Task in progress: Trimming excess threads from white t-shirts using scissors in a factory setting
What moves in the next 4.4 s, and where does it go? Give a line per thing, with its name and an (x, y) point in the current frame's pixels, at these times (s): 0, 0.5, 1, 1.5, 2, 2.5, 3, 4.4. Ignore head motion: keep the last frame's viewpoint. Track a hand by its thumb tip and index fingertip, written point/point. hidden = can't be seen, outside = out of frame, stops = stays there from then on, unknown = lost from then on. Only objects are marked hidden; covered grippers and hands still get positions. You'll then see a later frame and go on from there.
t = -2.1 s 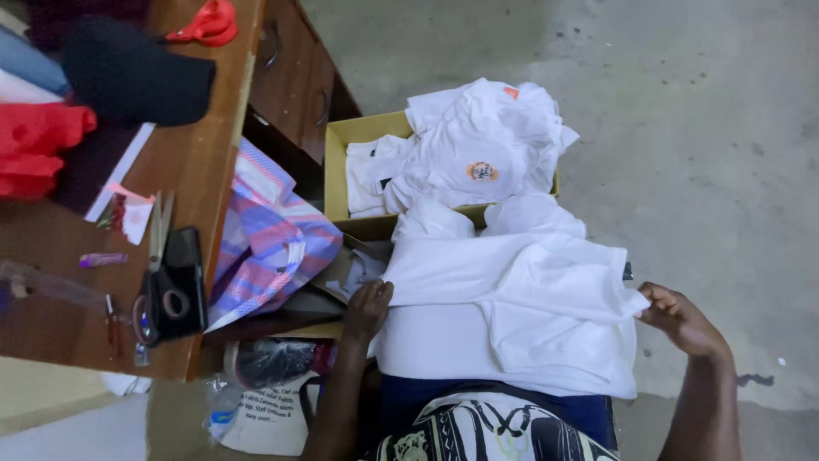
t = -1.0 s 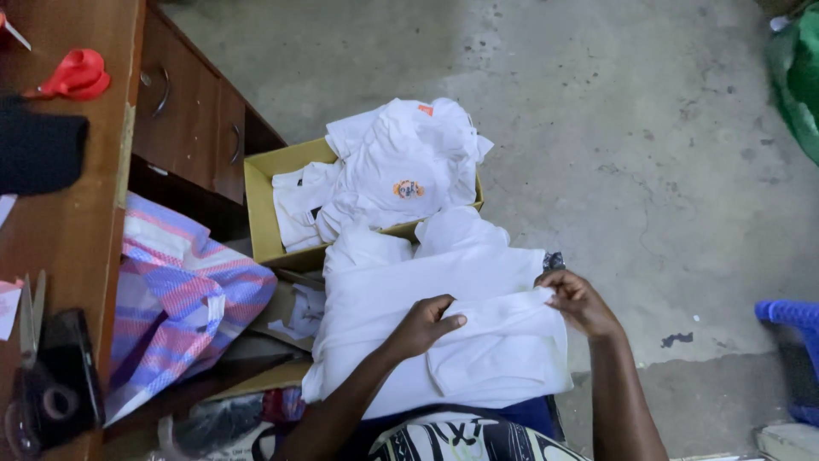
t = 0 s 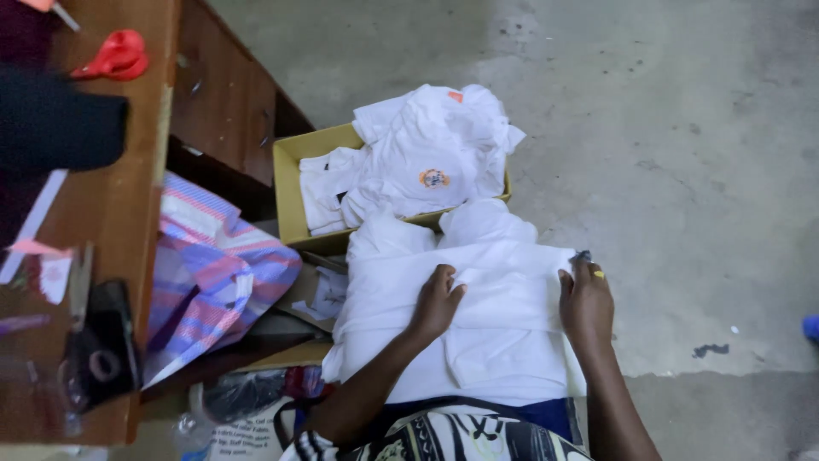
white polo shirt with green logo: (461, 327) (441, 324) (439, 325) (431, 323) (399, 324) (394, 321) (445, 327) (449, 332)
left hand: (462, 287)/(455, 275) (356, 341)/(349, 325) (360, 395)/(356, 379) (346, 360)/(349, 358) (296, 376)/(295, 365) (302, 324)/(294, 305) (398, 330)/(402, 304) (329, 341)/(332, 314)
right hand: (558, 279)/(566, 262) (455, 301)/(458, 267) (355, 369)/(348, 330) (350, 369)/(345, 345) (349, 365)/(344, 347) (354, 315)/(347, 309) (423, 303)/(435, 291) (373, 363)/(384, 316)

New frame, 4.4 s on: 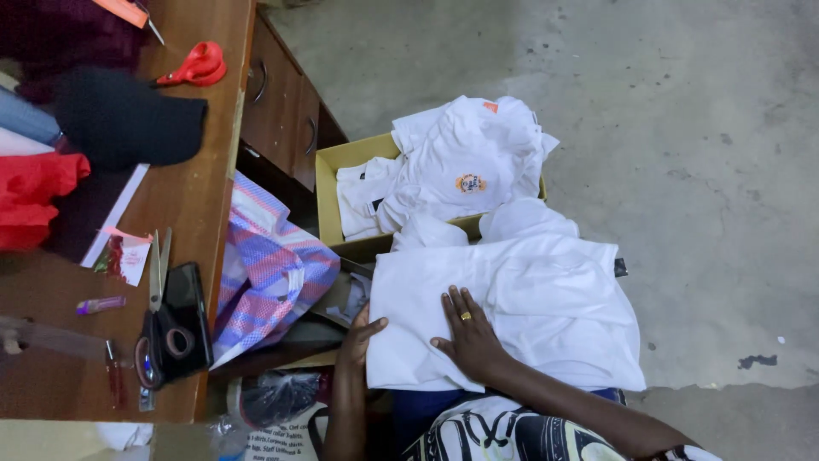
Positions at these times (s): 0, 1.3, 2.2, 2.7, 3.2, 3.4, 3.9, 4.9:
white polo shirt with green logo: (505, 314) (566, 301) (510, 278) (495, 303) (479, 305) (420, 302) (95, 230) (137, 246)
white polo shirt with green logo: (518, 220) (518, 220) (518, 220) (518, 220) (518, 220) (518, 220) (518, 220) (525, 284)
left hand: (386, 319)/(386, 295) (638, 327)/(636, 304) (477, 293)/(476, 267) (423, 258)/(422, 254) (432, 312)/(414, 280) (360, 331)/(348, 287) (74, 291)/(31, 293) (539, 333)/(524, 281)
right hand: (432, 340)/(444, 294) (661, 353)/(627, 370) (573, 286)/(582, 236) (518, 265)/(521, 268) (502, 295)/(509, 262) (457, 283)/(454, 250) (155, 172)/(135, 128) (564, 292)/(567, 287)

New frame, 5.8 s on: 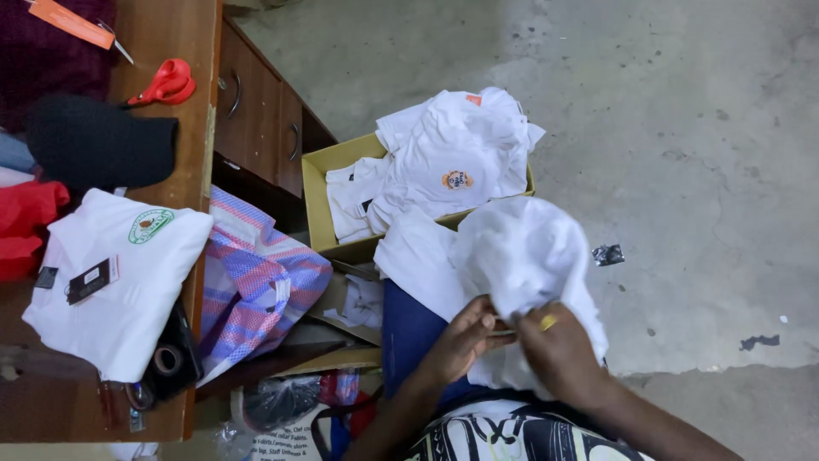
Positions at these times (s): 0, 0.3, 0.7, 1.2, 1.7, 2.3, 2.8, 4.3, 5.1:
white polo shirt with green logo: (505, 275) (475, 274) (480, 296) (463, 291) (472, 264) (455, 269) (454, 274) (459, 271) (475, 266)
large black-handled scissors: (159, 365) (159, 365) (159, 365) (159, 365) (159, 365) (159, 365) (159, 365) (212, 378) (414, 290)
white embroidery backing piece: hidden hidden hidden (545, 362) (585, 336) (551, 290) (529, 261) (524, 265) (518, 316)
left hand: (488, 313)/(501, 304) (435, 304)/(444, 272) (507, 317)/(498, 290) (455, 301)/(445, 271) (468, 321)/(472, 302) (472, 307)/(469, 312) (475, 348)/(470, 320) (181, 452)/(175, 435) (428, 303)/(421, 330)
right hand: (533, 334)/(519, 321) (488, 332)/(486, 320) (547, 331)/(544, 298) (551, 310)/(546, 291) (575, 269)/(574, 267) (538, 261)/(552, 237) (511, 279)/(506, 288) (505, 273)/(498, 279) (479, 312)/(481, 304)

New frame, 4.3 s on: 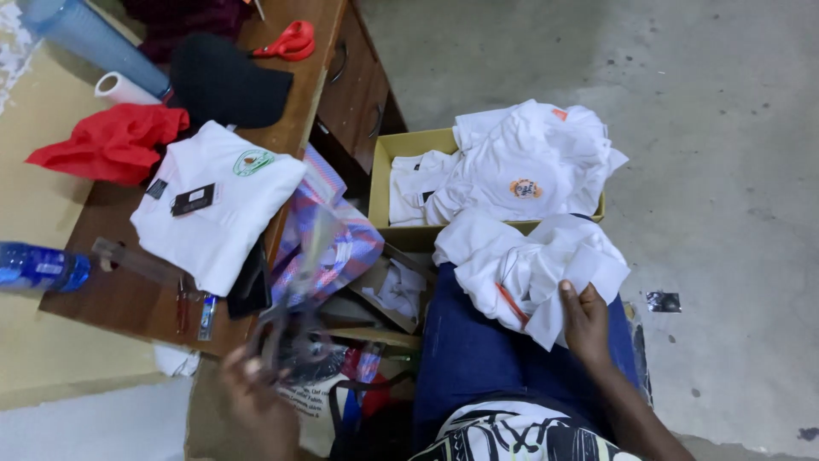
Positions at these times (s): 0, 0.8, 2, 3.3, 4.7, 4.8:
large black-handled scissors: (292, 307) (474, 278) (503, 383) (543, 339) (530, 341) (534, 343)
white embroidery backing piece: (591, 275) (571, 327) (607, 278) (596, 291) (631, 282) (629, 286)
left hand: (255, 365)/(250, 350) (486, 294)/(472, 318) (484, 412)/(474, 408) (531, 383)/(529, 360) (497, 373)/(502, 352) (498, 375)/(497, 360)
right hand: (570, 280)/(561, 285) (532, 314)/(534, 309) (623, 259)/(620, 279) (585, 324)/(591, 307) (626, 303)/(623, 315) (620, 308)/(612, 310)

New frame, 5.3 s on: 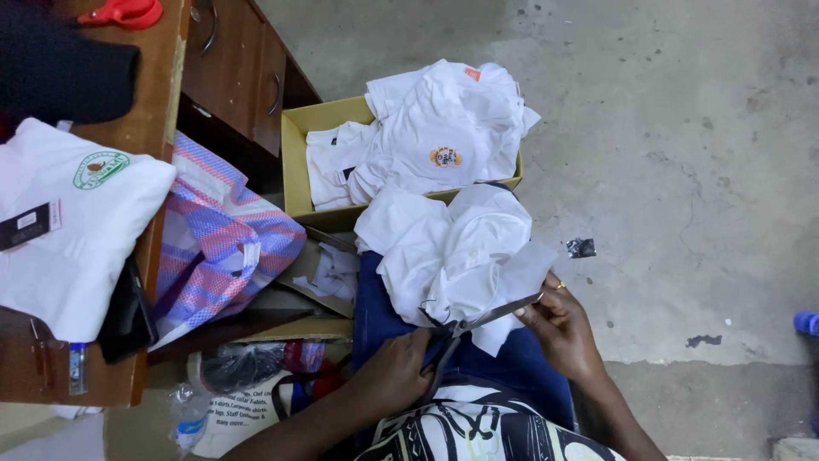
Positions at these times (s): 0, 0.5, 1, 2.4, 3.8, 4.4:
large black-handled scissors: (458, 329) (452, 326) (442, 328) (448, 319) (447, 328) (448, 309)
white embroidery backing piece: (527, 271) (520, 294) (545, 284) (516, 316) (473, 332) (466, 345)
left hand: (429, 368)/(429, 349) (418, 364)/(419, 351) (401, 356)/(408, 333) (407, 348)/(411, 336) (409, 373)/(401, 365) (424, 354)/(423, 329)
right hand: (515, 305)/(506, 301) (504, 310)/(499, 300) (543, 290)/(529, 284) (567, 286)/(505, 280) (457, 344)/(469, 342) (476, 337)/(469, 322)

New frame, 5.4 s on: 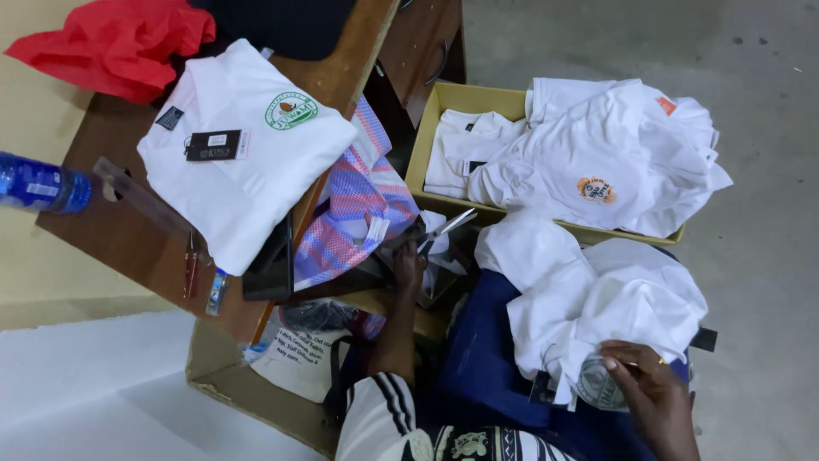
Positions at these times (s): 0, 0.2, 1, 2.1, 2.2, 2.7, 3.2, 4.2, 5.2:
white polo shirt with green logo: (595, 305) (591, 305) (610, 317) (648, 341) (651, 342) (655, 349) (673, 393) (671, 352) (671, 343)
large black-handled scissors: (429, 238) (420, 239) (601, 305) (679, 430) (706, 437) (593, 303) (627, 329) (612, 264) (578, 294)
left hand: (423, 255)/(415, 244) (418, 252)/(412, 242) (598, 356)/(570, 320) outside/(661, 438) outside/(666, 446) (582, 353)/(569, 337) (669, 409)/(662, 375) (590, 302)/(588, 281) (614, 355)/(595, 334)
right hand: (610, 364)/(601, 353) (610, 362)/(603, 354) (658, 360)/(660, 370) (628, 382)/(638, 385) (627, 385)/(636, 389) (683, 421)/(690, 426) (737, 420)/(729, 395) outside (605, 379)/(619, 354)

